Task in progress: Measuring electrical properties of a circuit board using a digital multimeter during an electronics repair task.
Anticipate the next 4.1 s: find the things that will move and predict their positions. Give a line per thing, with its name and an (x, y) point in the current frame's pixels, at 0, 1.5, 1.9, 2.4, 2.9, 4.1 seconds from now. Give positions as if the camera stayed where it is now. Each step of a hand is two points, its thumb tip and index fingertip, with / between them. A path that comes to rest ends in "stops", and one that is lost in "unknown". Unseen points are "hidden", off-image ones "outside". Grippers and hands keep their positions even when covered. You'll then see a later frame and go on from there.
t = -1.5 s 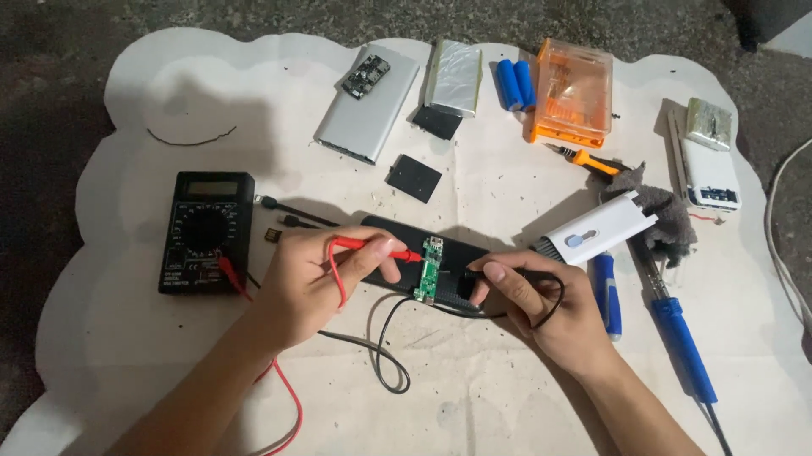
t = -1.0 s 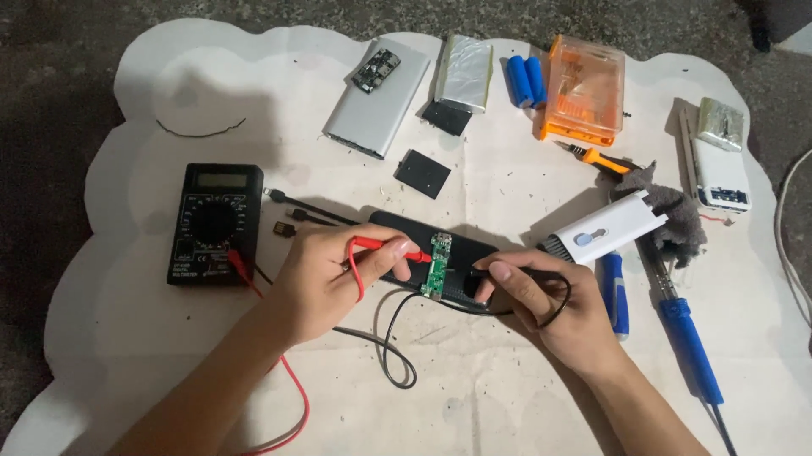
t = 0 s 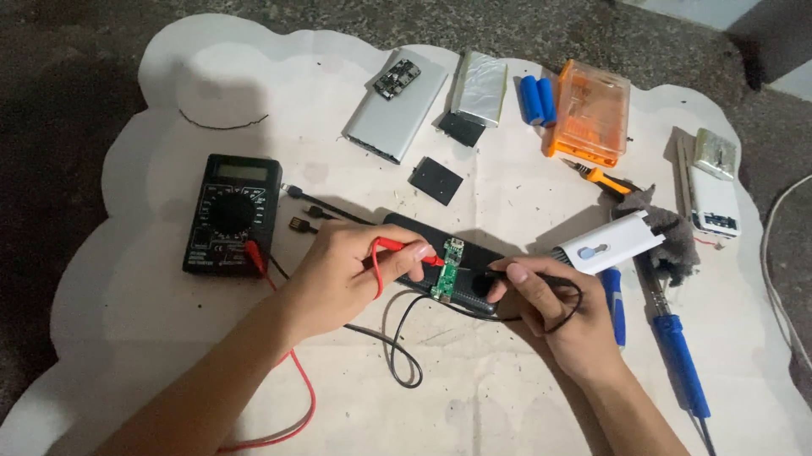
left hand: (423, 251)/(423, 263) (418, 240)/(427, 246) stops

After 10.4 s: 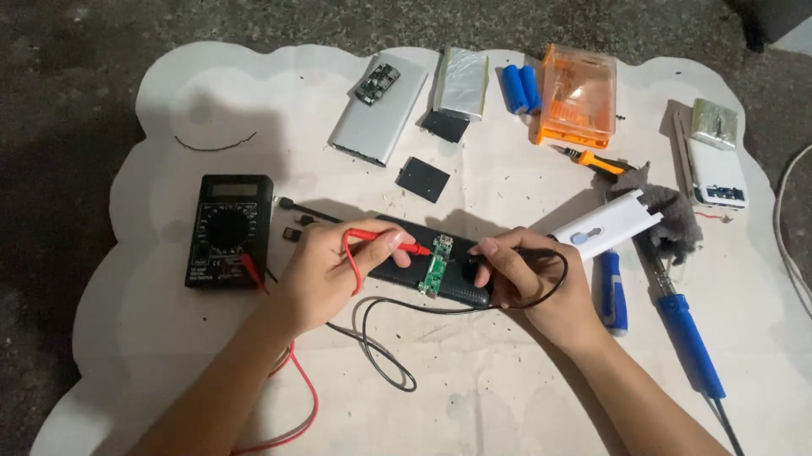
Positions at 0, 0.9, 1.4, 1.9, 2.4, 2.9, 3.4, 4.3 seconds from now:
red multimeter probe: (391, 242) (390, 238) (396, 240) (393, 239) (393, 243) (387, 212) (396, 216) (399, 219)
left hand: (397, 233)/(409, 246) (394, 229)/(408, 241) (397, 230)/(410, 240) (396, 230)/(407, 238) (400, 229)/(414, 248) (393, 197)/(410, 209) (408, 203)/(419, 227) (408, 205)/(415, 235)

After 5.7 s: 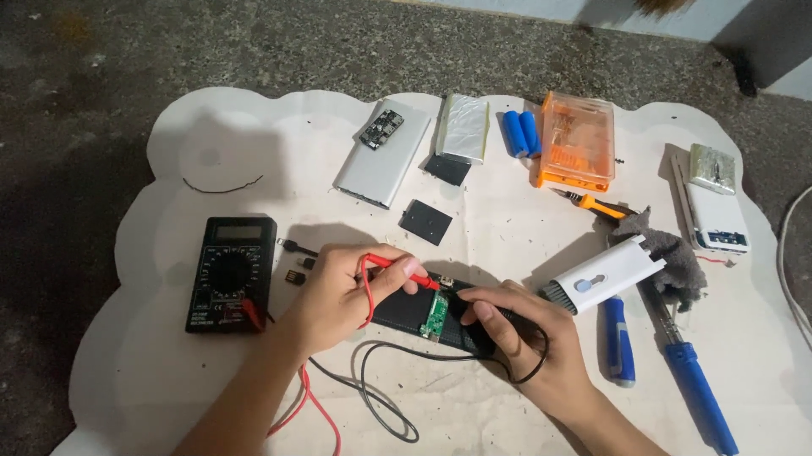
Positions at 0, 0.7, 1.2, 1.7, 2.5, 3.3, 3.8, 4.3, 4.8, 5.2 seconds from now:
red multimeter probe: (405, 272) (405, 272) (404, 272) (388, 258) (397, 266) (400, 265) (391, 260) (397, 266) (396, 268) (393, 273)
left hand: (413, 263)/(427, 276) (414, 263)/(426, 277) (412, 264)/(425, 277) (390, 242)/(407, 264) (403, 254)/(417, 269) (405, 253)/(418, 270) (394, 244)/(410, 267) (399, 248)/(417, 276) (399, 248)/(412, 275) (406, 255)/(412, 287)
right hand: (480, 307)/(458, 297) (481, 308)/(458, 296) (495, 296)/(473, 302) (494, 294)/(475, 304) (489, 295)/(468, 296) (494, 294)/(472, 298) (489, 298)/(465, 300) stops

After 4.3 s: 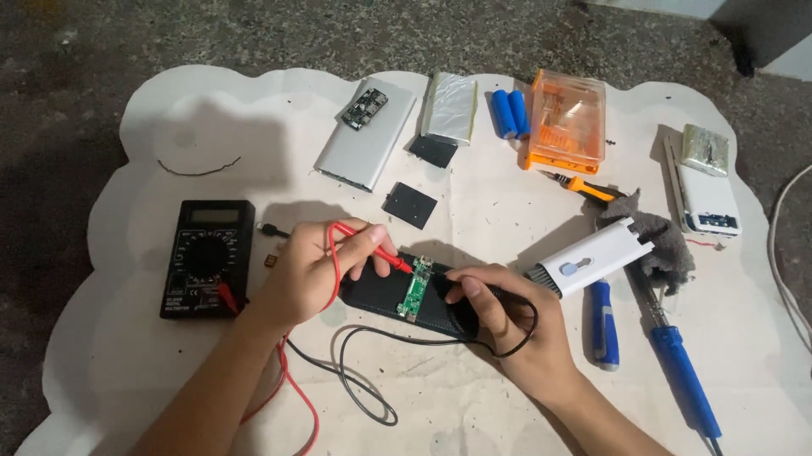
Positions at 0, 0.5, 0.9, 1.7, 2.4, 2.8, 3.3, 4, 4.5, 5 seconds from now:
red multimeter probe: (376, 248) (375, 251) (372, 256) (360, 256) (373, 262) (365, 262) (379, 268) (366, 255) (367, 257) (358, 250)
black multimeter probe: (482, 285) (483, 294) (481, 291) (478, 302) (480, 303) (474, 303) (474, 300) stops
green circuit board: (415, 290) (415, 290) (415, 290) (415, 290) (412, 286) (408, 287) (402, 296) stops
left hand: (377, 230)/(397, 259) (378, 230)/(393, 258) (384, 237)/(392, 270) (367, 230)/(378, 268) (389, 244)/(391, 277) (378, 240)/(382, 273) (391, 254)/(396, 279) (379, 240)/(378, 279) (381, 243)/(388, 275) (369, 232)/(367, 275)
right hand: (469, 282)/(447, 284) (468, 284)/(445, 292) (466, 281)/(444, 286) (466, 290)/(442, 300) (466, 291)/(443, 301) (462, 292)/(437, 302) (461, 291)/(438, 296) stops

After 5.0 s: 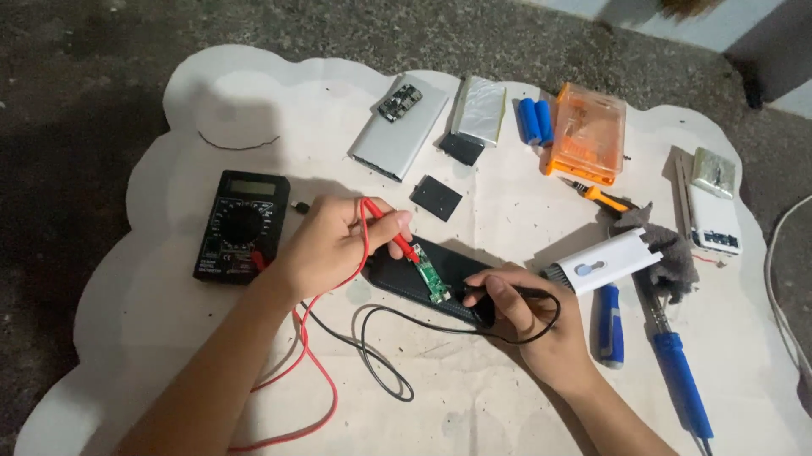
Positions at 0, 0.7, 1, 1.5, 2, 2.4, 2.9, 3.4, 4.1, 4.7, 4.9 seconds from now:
red multimeter probe: (393, 232) (402, 238) (405, 239) (403, 241) (400, 240) (401, 237) (387, 220) (330, 162) (348, 172) (391, 206) (397, 214)
black multimeter probe: (504, 290) (501, 293) (499, 285) (502, 290) (500, 289) (499, 288) (506, 287) (444, 86) (491, 237) (525, 273) (549, 225)
green circuit board: (429, 274) (437, 280) stops
black circuit board: (400, 103) (400, 103) (400, 103) (400, 103) (400, 103) (400, 103) (400, 103) (400, 103) (440, 258) (463, 278) (465, 279)
left hand: (407, 216)/(399, 257) (416, 223)/(412, 257) (416, 224)/(421, 248) (413, 226)/(418, 251) (412, 228)/(416, 251) (412, 226)/(418, 245) (391, 204)/(408, 228) (328, 156)/(348, 147) (349, 167)/(378, 169) (395, 203)/(416, 208) (404, 212)/(421, 216)
right hand: (492, 278)/(466, 287) (492, 284)/(465, 286) (492, 280)/(465, 278) (493, 283)/(466, 281) (487, 282)/(462, 275) (487, 284)/(462, 277) (496, 281)/(466, 279) (426, 102)/(412, 76) (461, 287)/(449, 244) (483, 307)/(489, 285) (503, 233)/(518, 232)

